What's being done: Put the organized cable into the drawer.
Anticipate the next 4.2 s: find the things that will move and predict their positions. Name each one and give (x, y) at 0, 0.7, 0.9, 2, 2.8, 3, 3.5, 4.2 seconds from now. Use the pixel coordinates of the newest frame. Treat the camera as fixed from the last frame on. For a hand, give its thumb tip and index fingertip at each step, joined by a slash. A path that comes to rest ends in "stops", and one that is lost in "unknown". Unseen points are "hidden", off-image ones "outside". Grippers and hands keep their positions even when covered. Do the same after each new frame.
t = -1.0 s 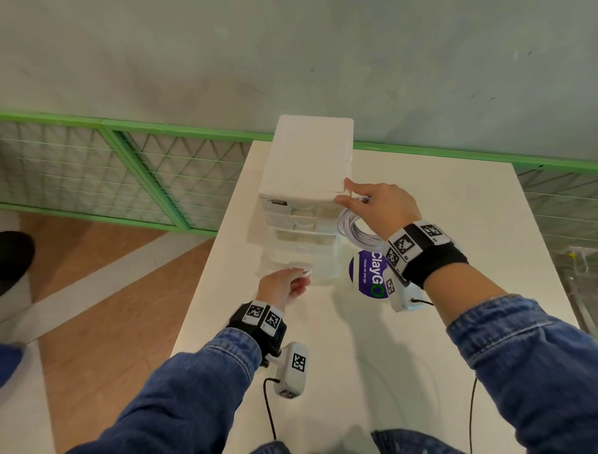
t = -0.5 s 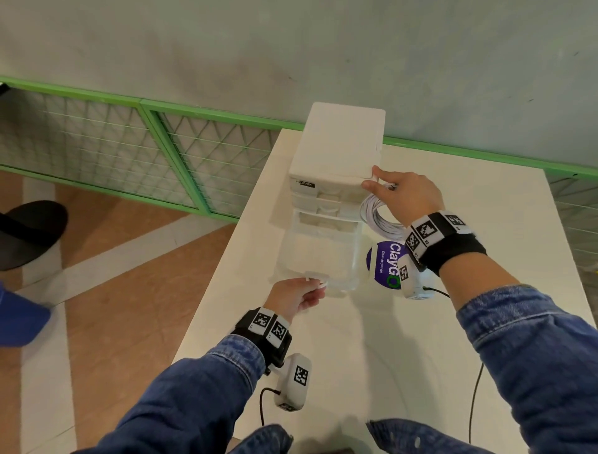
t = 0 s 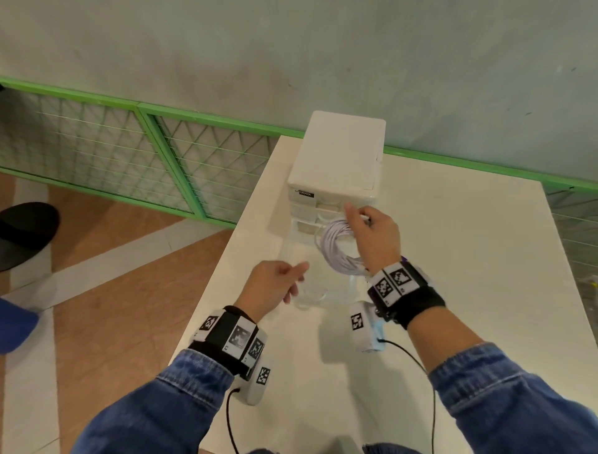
coiled white cable: (342, 247) (322, 258) (327, 256) (319, 255) (323, 253) (325, 245) (324, 237) (326, 233)
clear plastic drawer: (320, 270) (320, 270) (320, 270) (320, 270) (322, 268) (323, 260) (321, 248) (323, 244)
left hand: (307, 265)/(303, 279) (316, 239)/(311, 235) (310, 241)/(311, 241) (309, 157)/(293, 157) (317, 170)/(294, 155) stops
right hand: (349, 204)/(347, 224) (336, 230)/(333, 240) (345, 242)/(341, 242) (327, 266)/(327, 253) (332, 290)/(327, 265) (333, 288)/(330, 258) (345, 276)/(331, 253) (347, 261)/(337, 243)

